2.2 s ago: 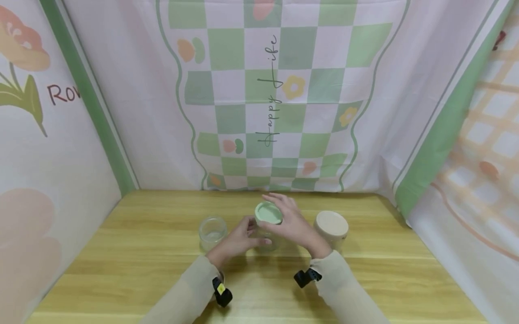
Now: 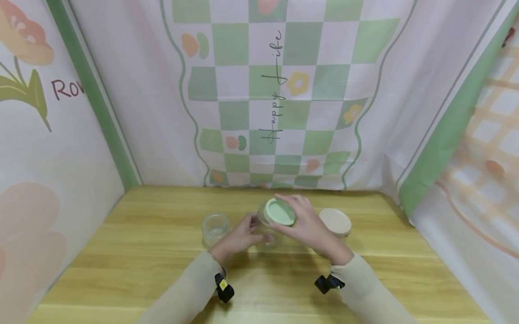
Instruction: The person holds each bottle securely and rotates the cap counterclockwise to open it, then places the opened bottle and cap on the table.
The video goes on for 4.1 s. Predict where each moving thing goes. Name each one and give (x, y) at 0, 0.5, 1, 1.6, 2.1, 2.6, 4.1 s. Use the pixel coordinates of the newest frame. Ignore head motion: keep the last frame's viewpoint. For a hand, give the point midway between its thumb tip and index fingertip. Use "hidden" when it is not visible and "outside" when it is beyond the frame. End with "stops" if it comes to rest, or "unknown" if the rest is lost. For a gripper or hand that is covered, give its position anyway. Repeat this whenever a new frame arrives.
green jar lid: (280, 212) (287, 224) (287, 239) (280, 268) (272, 276) (272, 279) (276, 279)
right hand: (283, 211) (291, 224) (294, 239) (288, 267) (282, 275) (283, 278) (309, 232)

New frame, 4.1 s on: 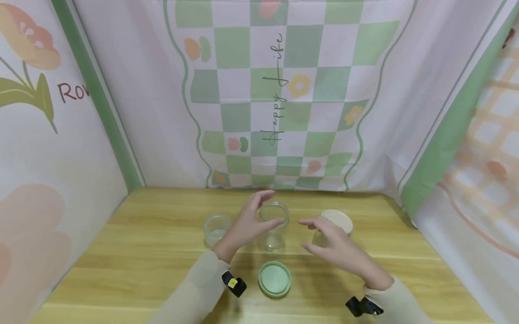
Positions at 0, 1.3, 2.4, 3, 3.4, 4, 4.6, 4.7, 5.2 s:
left hand: (289, 206) (334, 230) (340, 232) stops
right hand: (311, 233) (346, 216) (341, 219) (340, 220) (340, 220) (340, 220) (341, 221) (341, 219) (341, 211)

